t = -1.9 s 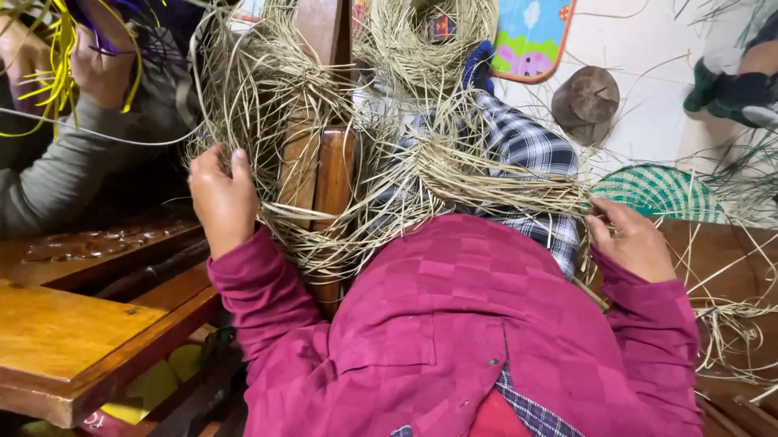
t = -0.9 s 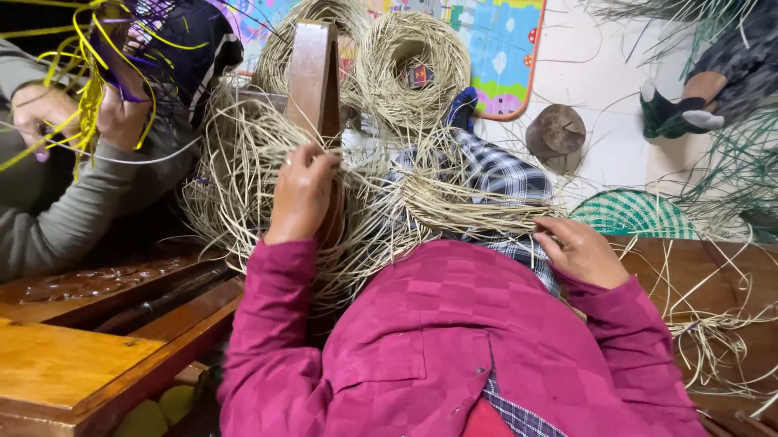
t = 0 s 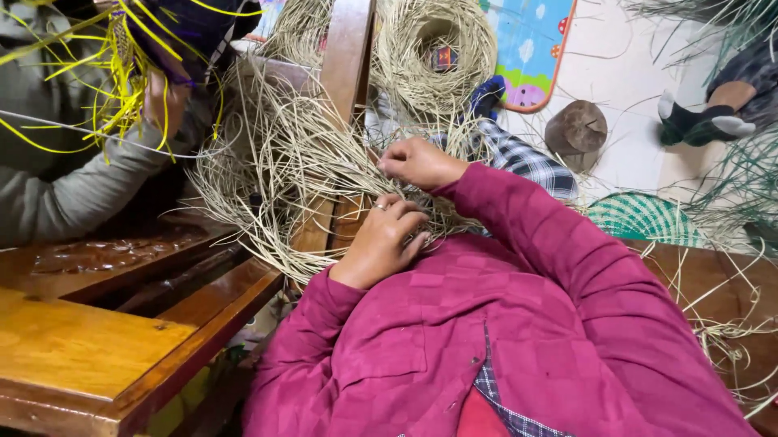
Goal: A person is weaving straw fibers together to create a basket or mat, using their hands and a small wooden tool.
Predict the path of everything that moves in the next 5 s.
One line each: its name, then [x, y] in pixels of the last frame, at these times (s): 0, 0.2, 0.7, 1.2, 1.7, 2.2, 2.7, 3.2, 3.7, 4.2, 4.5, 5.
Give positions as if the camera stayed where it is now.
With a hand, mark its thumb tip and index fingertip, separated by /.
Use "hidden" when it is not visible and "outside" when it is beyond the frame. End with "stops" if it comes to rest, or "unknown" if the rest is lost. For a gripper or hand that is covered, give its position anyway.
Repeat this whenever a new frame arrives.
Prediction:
large loose bundle of straw: [286, 164] [284, 160] [286, 162] [285, 165] [285, 163] [265, 172] [254, 182] [257, 170] [277, 147] [274, 150] [272, 157] [264, 164]
left hand: [425, 236]/[427, 220] [430, 239]/[432, 222] [431, 241]/[434, 223] [421, 224]/[421, 208] [384, 182]/[383, 185] [408, 201]/[411, 195] [304, 254]/[304, 252] [295, 253]/[286, 248] [342, 202]/[344, 179] [333, 158]/[339, 128] [335, 168]/[334, 135] [356, 171]/[353, 137]
right hand: [385, 169]/[386, 173] [376, 167]/[378, 168] [387, 145]/[383, 137] [420, 184]/[420, 187] [416, 193]/[408, 165] [436, 176]/[426, 184] [439, 179]/[431, 173] [444, 182]/[435, 180] [466, 179]/[458, 175] [439, 234]/[429, 233] [439, 222]/[430, 225] [394, 171]/[383, 165]

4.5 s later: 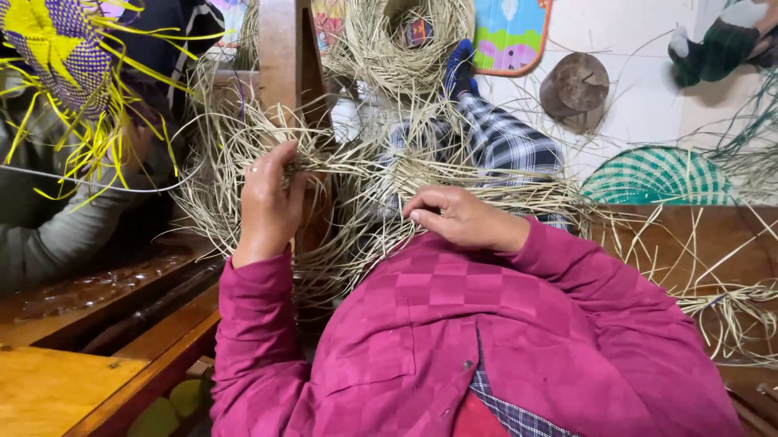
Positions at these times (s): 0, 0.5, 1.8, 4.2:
thin bunch of straw strands: hidden [337, 165] [384, 185] [698, 217]
large loose bundle of straw: [237, 170] [227, 180] [233, 185] [250, 152]
left hand: [306, 171]/[296, 140] [325, 173]/[313, 139] [335, 179]/[331, 161] [239, 166]/[211, 154]
right hand: [415, 215]/[407, 219] [355, 172]/[343, 168] [423, 203]/[430, 204] [684, 241]/[690, 225]

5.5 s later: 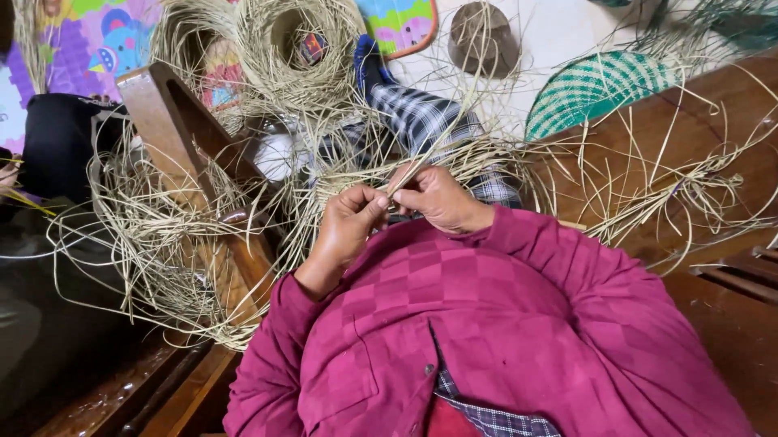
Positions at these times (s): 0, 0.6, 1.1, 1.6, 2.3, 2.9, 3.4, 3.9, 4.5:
thin bunch of straw strands: [416, 168] [396, 158] [407, 164] [397, 173] [402, 186] [370, 161] [378, 163] [379, 157] [393, 162]
left hand: [387, 199]/[387, 202] [388, 196]/[389, 195] [394, 197]/[392, 199] [390, 198]/[391, 204] [394, 208]/[393, 214] [387, 185]/[383, 190] [393, 186]/[390, 191] [386, 180]/[390, 185] [387, 186]/[385, 193]
right hand: [389, 195]/[388, 188] [393, 189]/[394, 186] [392, 190]/[396, 190] [389, 198]/[396, 194] [396, 206]/[399, 209] [387, 195]/[394, 197] [399, 189]/[399, 188] [393, 195]/[394, 200] [394, 178]/[396, 186]

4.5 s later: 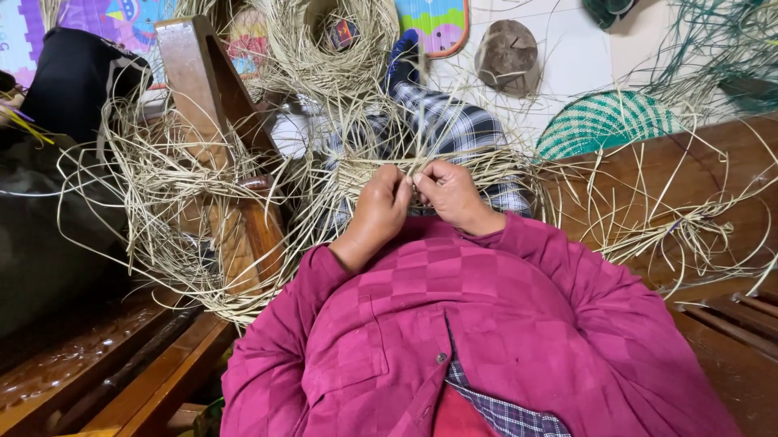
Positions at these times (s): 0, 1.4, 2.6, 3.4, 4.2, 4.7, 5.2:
flat bamboo tool: [593, 241] [593, 241] [557, 236] [617, 198] [525, 196] [519, 204] [591, 150]
thin bunch of straw strands: [418, 160] [456, 155] [423, 164] [430, 168] [431, 159] stops
left hand: [410, 183]/[406, 189] [402, 196]/[402, 196] [402, 197]/[394, 207] [408, 198]/[402, 209] [408, 196]/[401, 206] [406, 196]/[399, 204] [405, 195]/[401, 200]
right hand: [415, 176]/[416, 184] outside [545, 256]/[548, 247] [588, 208]/[591, 207] [523, 191]/[540, 194] [528, 210]/[518, 191] [556, 146]/[551, 146]

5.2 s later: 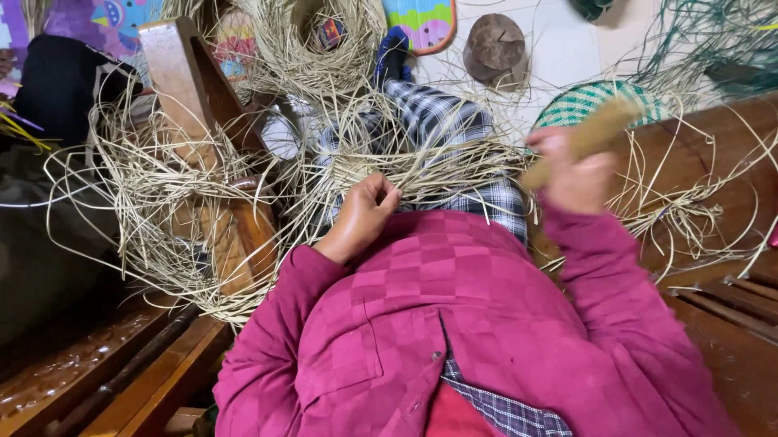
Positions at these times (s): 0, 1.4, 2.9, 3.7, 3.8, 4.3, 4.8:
flat bamboo tool: [581, 142] [604, 66] [391, 153] [638, 29] [557, 122] [406, 144] [603, 37]
thin bunch of straw strands: [419, 158] [456, 147] [440, 136] [443, 147] [438, 154] [416, 177] [455, 173]
left hand: [401, 194]/[397, 199] [413, 193]/[406, 195] [402, 179]/[400, 183] [393, 187]/[391, 211] [396, 179]/[393, 203] [409, 200]/[397, 215] [383, 225]/[369, 242]
right hand: [549, 140]/[544, 140] [591, 64]/[603, 58] [391, 153]/[402, 163] [564, 41]/[568, 43] [510, 105]/[501, 124] [404, 144]/[416, 153] [571, 50]/[571, 67]

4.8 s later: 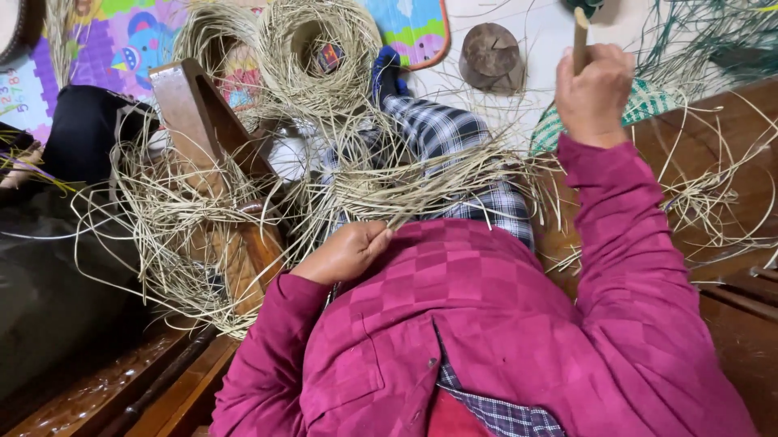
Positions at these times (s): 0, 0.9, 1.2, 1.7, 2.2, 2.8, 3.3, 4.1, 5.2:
flat bamboo tool: [580, 44] [446, 101] [420, 114] [739, 5] [509, 84] [383, 150] [379, 170] [385, 174] hidden
thin bunch of straw strands: [456, 180] [419, 176] [407, 167] [481, 144] [435, 177] [396, 186] [383, 196] [385, 197] [453, 182]
left hand: [389, 235]/[376, 252] [390, 224]/[381, 239] [382, 188]/[376, 185] [362, 204]/[364, 217] [385, 198]/[384, 194] [385, 199]/[383, 203] [386, 204]/[385, 202] [390, 202]/[388, 202] [343, 234]/[340, 237]
right hand: [563, 52]/[564, 69] [435, 110]/[451, 132] [411, 124]/[429, 142] [651, 16]/[658, 53] [490, 99]/[486, 113] [381, 162]/[400, 184] [374, 180]/[396, 188] [376, 182]/[399, 193] unknown

